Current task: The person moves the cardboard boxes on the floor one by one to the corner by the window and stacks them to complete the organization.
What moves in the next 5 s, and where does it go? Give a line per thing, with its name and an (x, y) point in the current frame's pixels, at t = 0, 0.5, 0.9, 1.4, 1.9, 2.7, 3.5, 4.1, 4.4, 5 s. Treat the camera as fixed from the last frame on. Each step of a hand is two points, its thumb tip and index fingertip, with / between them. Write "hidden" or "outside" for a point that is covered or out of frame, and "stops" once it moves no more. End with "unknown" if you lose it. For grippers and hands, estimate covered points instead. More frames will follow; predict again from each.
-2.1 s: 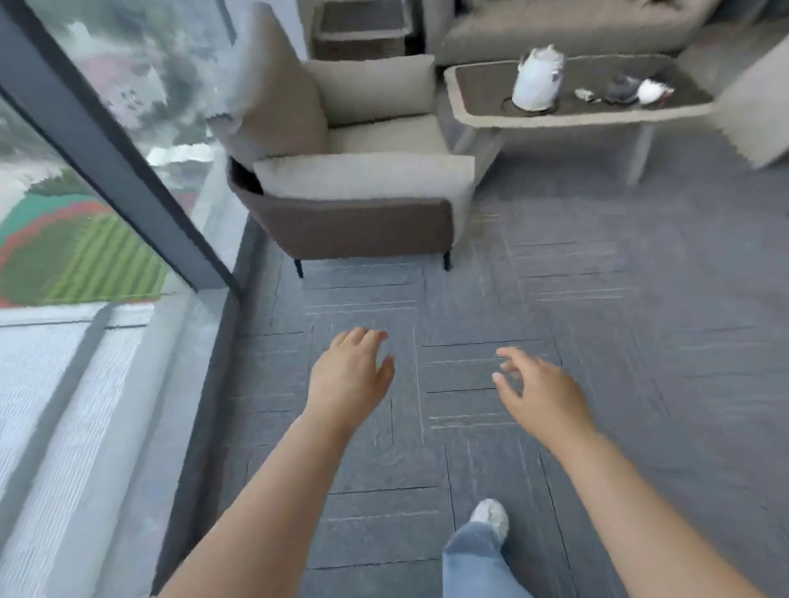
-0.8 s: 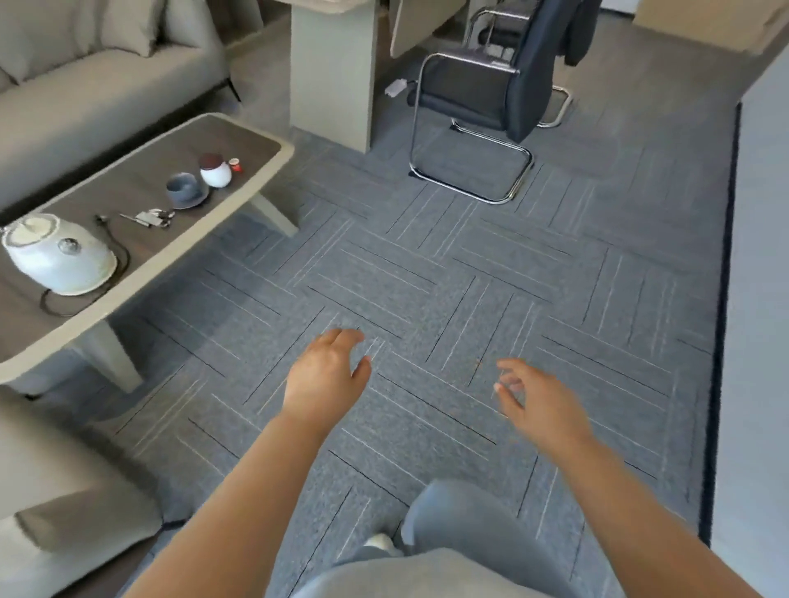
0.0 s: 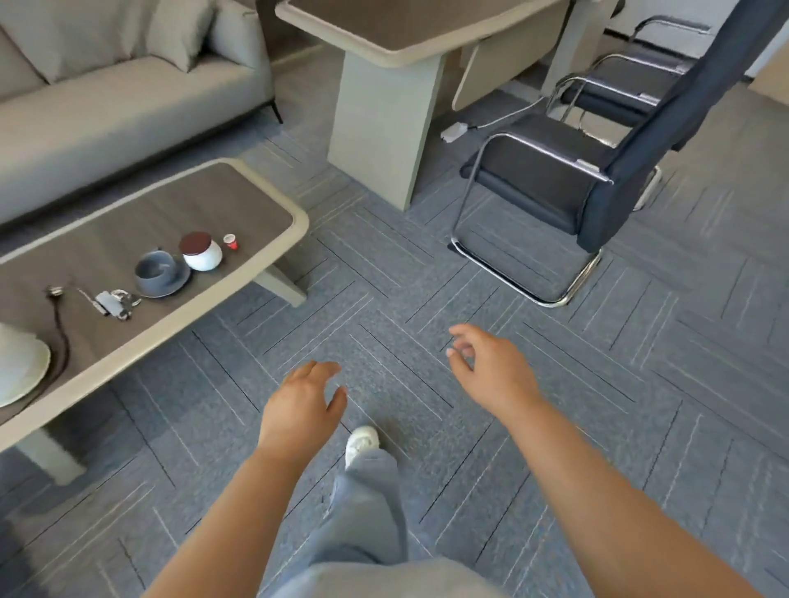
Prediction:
left hand: (340, 383)/(336, 364) (381, 164)/(381, 158) (360, 100)/(354, 105) (282, 66)/(277, 64) outside outside outside outside outside outside
right hand: (450, 346)/(450, 327) (461, 206)/(464, 202) (426, 111)/(426, 110) (331, 39)/(329, 40) (298, 6)/(298, 8) outside outside outside outside outside

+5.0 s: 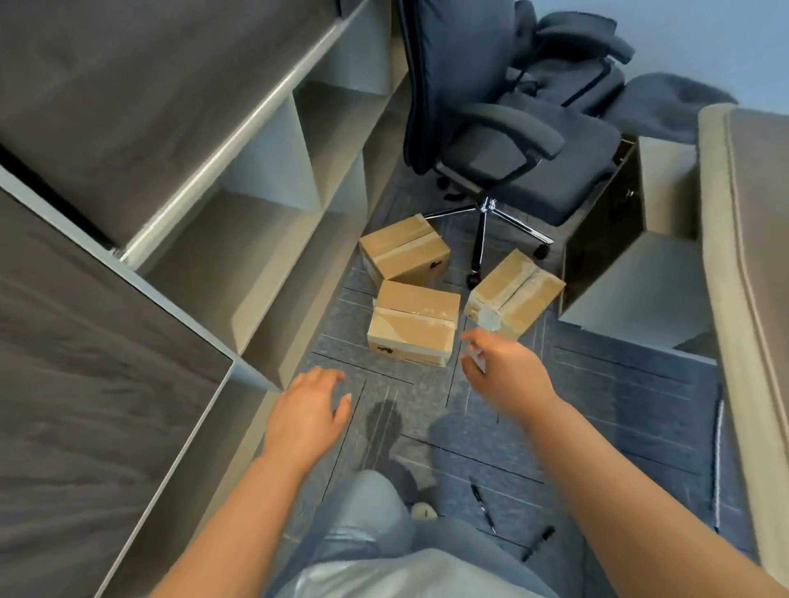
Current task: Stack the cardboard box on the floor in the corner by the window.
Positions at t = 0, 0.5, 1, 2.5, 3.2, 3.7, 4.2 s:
taped brown cardboard box: (414, 322) (414, 322) (414, 322) (425, 301) (480, 201) (548, 173) (640, 328)
left hand: (348, 389)/(343, 371) (388, 233)/(388, 227) (387, 261)/(386, 255) (393, 287)/(376, 283) (434, 175)/(414, 182) (512, 124)/(493, 128) (656, 235)/(638, 227)
right hand: (464, 353)/(463, 331) (470, 266)/(473, 260) (454, 275)/(460, 273) (450, 303)/(467, 311) (521, 203)/(543, 218) (600, 197)/(616, 221) (676, 413)/(672, 462)

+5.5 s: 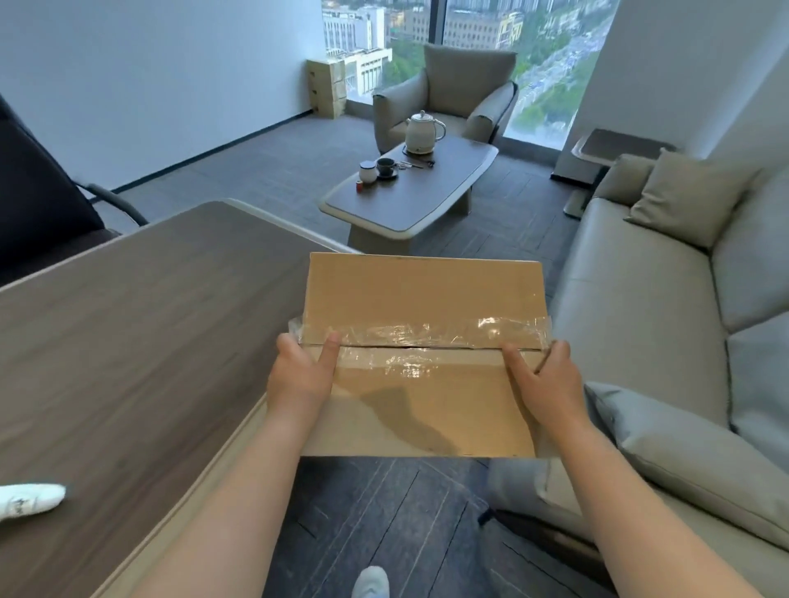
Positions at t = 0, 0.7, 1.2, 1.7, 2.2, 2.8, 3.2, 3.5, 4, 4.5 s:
taped brown cardboard box: (423, 354) (466, 216) (453, 172) (417, 137) (377, 119) (286, 115) (241, 104) (219, 91) (198, 70) (180, 55)
left hand: (332, 329)/(304, 345) (409, 195)/(386, 205) (406, 160)/(388, 171) (375, 129)/(359, 140) (343, 117)/(329, 132) (252, 117)/(241, 133) (205, 105)/(197, 120) (184, 91)/(174, 105) (164, 67)/(153, 77) (148, 49)/(140, 59)
right hand: (507, 343)/(536, 352) (521, 212)/(540, 223) (494, 164)/(509, 175) (450, 128)/(463, 135) (399, 107)/(408, 111) (307, 101)/(318, 104) (263, 92)/(276, 96) (240, 80)/(252, 84) (220, 62)/(232, 66) (203, 50)/(215, 54)

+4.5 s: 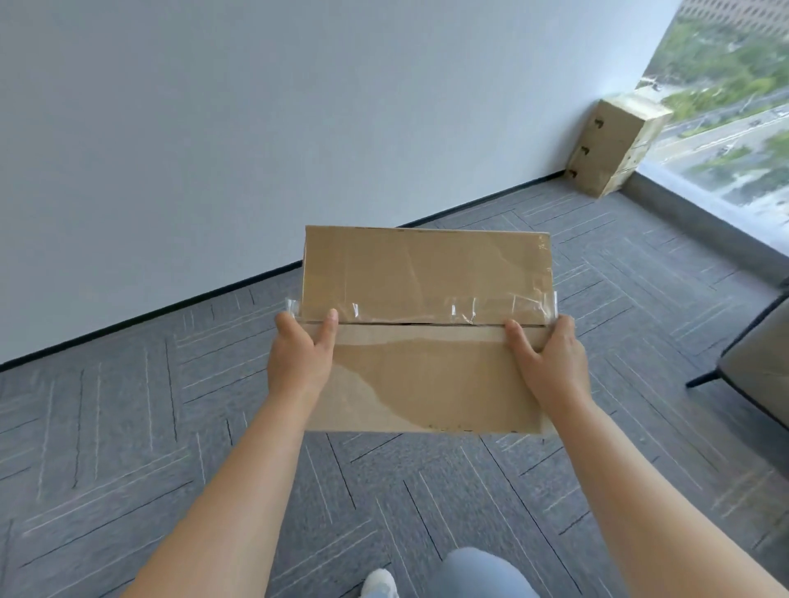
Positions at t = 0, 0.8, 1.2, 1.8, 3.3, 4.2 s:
taped brown cardboard box: (427, 328) (535, 152) (553, 103) (586, 56) (647, 24) (670, 43)
left hand: (330, 307)/(298, 317) (476, 140)/(452, 149) (506, 96)/(486, 105) (548, 49)/(530, 56) (622, 27)/(611, 32) (644, 48)/(635, 54)
right hand: (510, 320)/(541, 331) (587, 163)/(604, 176) (597, 119)/(613, 132) (622, 72)/(635, 85) (668, 45)/(676, 56) (684, 64)/(690, 75)

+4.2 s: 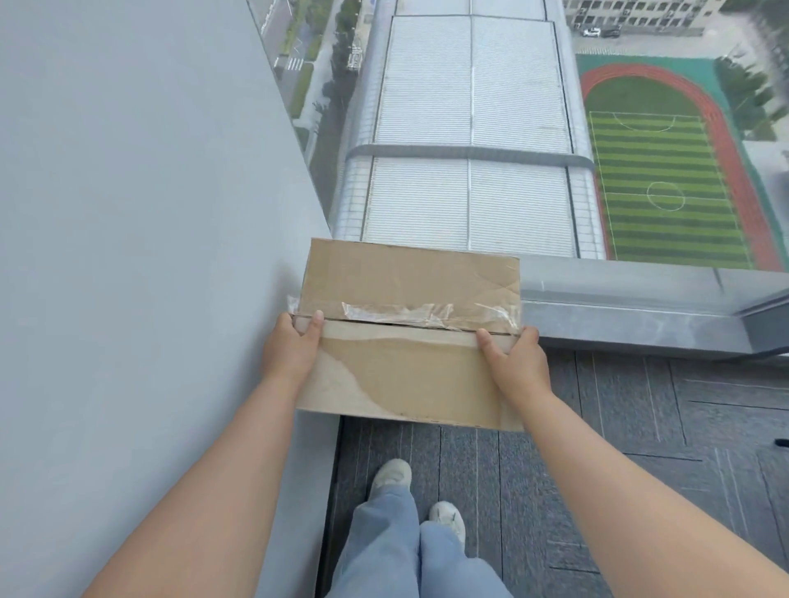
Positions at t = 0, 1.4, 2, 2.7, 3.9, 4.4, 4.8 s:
taped brown cardboard box: (411, 330) (393, 318) (389, 310) (394, 311) (415, 335) hidden hidden
left hand: (318, 311)/(304, 324) (320, 353)/(308, 355) (314, 335)/(303, 331) (318, 339)/(305, 334) (624, 397)/(625, 369) outside unknown
right hand: (482, 329)/(514, 334) (466, 351)/(488, 351) (460, 336)/(484, 335) (465, 340)/(492, 335) (729, 527)/(760, 506) outside unknown

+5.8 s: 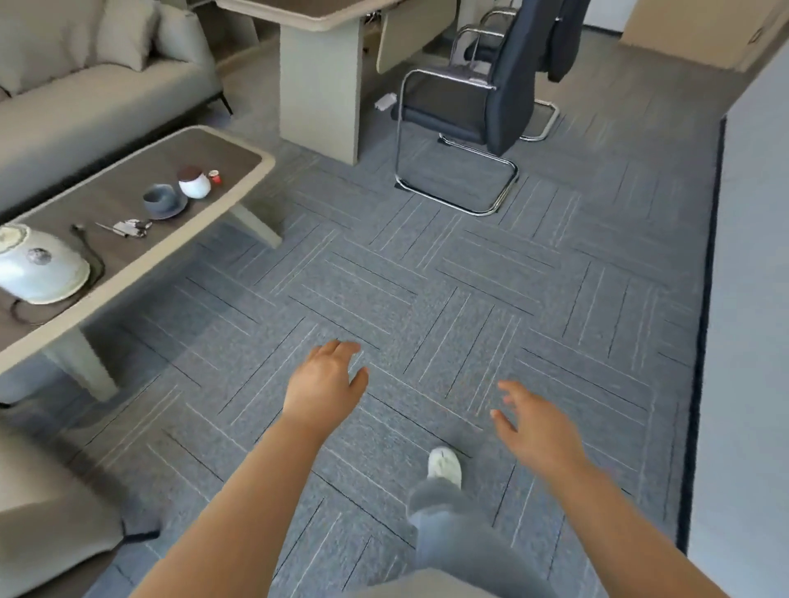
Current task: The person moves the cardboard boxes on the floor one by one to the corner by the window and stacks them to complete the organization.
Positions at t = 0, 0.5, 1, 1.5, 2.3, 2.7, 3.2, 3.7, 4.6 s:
left hand: (364, 361)/(357, 338) (382, 227)/(373, 220) (333, 119)/(327, 116) (342, 61)/(338, 61) (245, 11)/(239, 13) outside outside outside outside
right hand: (492, 406)/(497, 379) (462, 204)/(463, 192) (402, 117)/(405, 111) (396, 69)/(399, 68) (290, 9)/(290, 11) outside outside outside outside

